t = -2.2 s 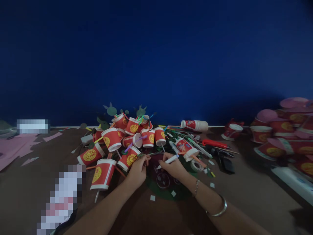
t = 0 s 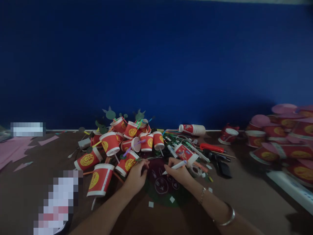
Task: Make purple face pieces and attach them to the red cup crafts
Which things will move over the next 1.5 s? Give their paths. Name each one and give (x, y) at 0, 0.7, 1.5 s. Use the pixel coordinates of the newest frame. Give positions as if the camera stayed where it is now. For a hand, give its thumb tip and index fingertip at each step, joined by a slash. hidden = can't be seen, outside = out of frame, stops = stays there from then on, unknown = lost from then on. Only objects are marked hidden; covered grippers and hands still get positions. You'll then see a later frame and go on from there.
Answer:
left hand: (145, 171)/(148, 170) (145, 170)/(148, 170) (145, 173)/(155, 170)

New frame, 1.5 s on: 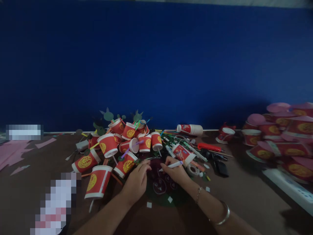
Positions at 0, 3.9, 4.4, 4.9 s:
white marker pen: (172, 166) (171, 166) (172, 166) (181, 174)
right hand: (162, 164)/(167, 169) (162, 164)/(166, 169) (163, 164)/(168, 169) (170, 163)/(167, 162)

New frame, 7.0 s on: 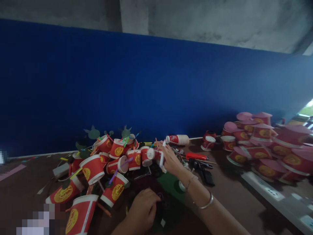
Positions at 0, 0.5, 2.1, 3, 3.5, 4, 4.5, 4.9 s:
white marker pen: (162, 157) hidden (157, 176) (166, 182) (179, 182) (167, 176) stops
purple marker cap: hidden hidden (145, 183) (151, 187) (173, 173) (168, 164) stops
purple paper with a drawn bunny face: (150, 185) (150, 185) (150, 185) (150, 185) (152, 190) (152, 191) (150, 190) (148, 194)
left hand: (153, 205)/(162, 205) (154, 203)/(163, 204) (142, 186)/(143, 183) (150, 191)/(151, 193) (158, 216)/(158, 196) (152, 208)/(154, 201) (146, 206)/(150, 201) (150, 221)/(152, 211)

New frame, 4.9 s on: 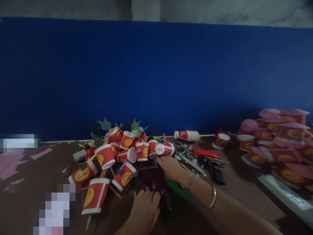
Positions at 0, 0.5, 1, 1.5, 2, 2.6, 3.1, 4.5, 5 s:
black-handled scissors: (156, 166) (188, 185) (182, 194) (181, 195) (175, 192) (171, 187) (172, 181) (165, 172) (163, 171)
purple paper with a drawn bunny face: (155, 185) (155, 188) (154, 189) (153, 188) (153, 188) (153, 188) (153, 187) (157, 193) (158, 193)
left hand: (157, 209)/(158, 201) (159, 211)/(157, 205) (159, 211)/(158, 207) (157, 208)/(158, 208) (157, 208)/(159, 208) (158, 209)/(159, 210) (158, 208)/(158, 206) (162, 216)/(160, 211) (161, 219)/(161, 212)
right hand: (166, 169)/(158, 164) (189, 193)/(185, 191) (179, 194)/(181, 203) (178, 194)/(180, 202) (172, 191)/(175, 197) (170, 186)/(174, 187) (171, 184)/(172, 183) (168, 177)/(165, 174) (166, 176)/(163, 175)

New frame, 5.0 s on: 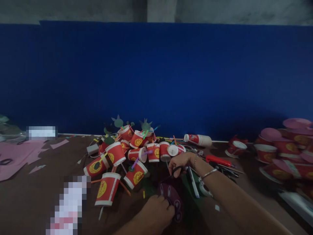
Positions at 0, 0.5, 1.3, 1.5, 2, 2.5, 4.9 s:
black-handled scissors: (173, 174) (172, 177) (176, 167) (185, 159) (175, 173) (169, 187) (185, 167)
purple paper with a drawn bunny face: (167, 195) (171, 196) (159, 164) (165, 153) (147, 162) hidden (163, 156)
left hand: (168, 222)/(169, 215) (170, 221)/(170, 215) (165, 181)/(168, 180) (176, 192)/(172, 195) (154, 165)/(155, 168) unknown
right hand: (175, 179)/(172, 178) (174, 183)/(171, 182) (170, 173)/(172, 164) (176, 161)/(180, 155) (168, 177)/(168, 172) (162, 189)/(164, 185) (175, 166)/(179, 162)

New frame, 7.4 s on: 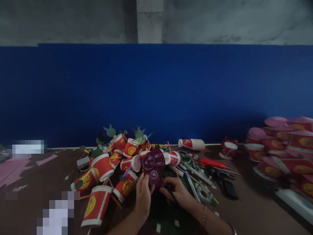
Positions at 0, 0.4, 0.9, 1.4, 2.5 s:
black-handled scissors: (167, 187) (165, 190) (162, 195) (164, 189) (164, 190)
purple paper with a drawn bunny face: (151, 163) (158, 167) (158, 174) (167, 176) (167, 176)
small purple paper piece with a heart: hidden hidden hidden (148, 168) (156, 171)
left hand: (145, 176)/(145, 172) (147, 175)/(146, 171) (144, 173)/(140, 170) (142, 174)/(138, 169) (149, 175)/(146, 170)
right hand: (158, 192)/(165, 191) (160, 195)/(161, 196) (163, 207)/(160, 208) (158, 202)/(162, 202) (157, 197)/(160, 199)

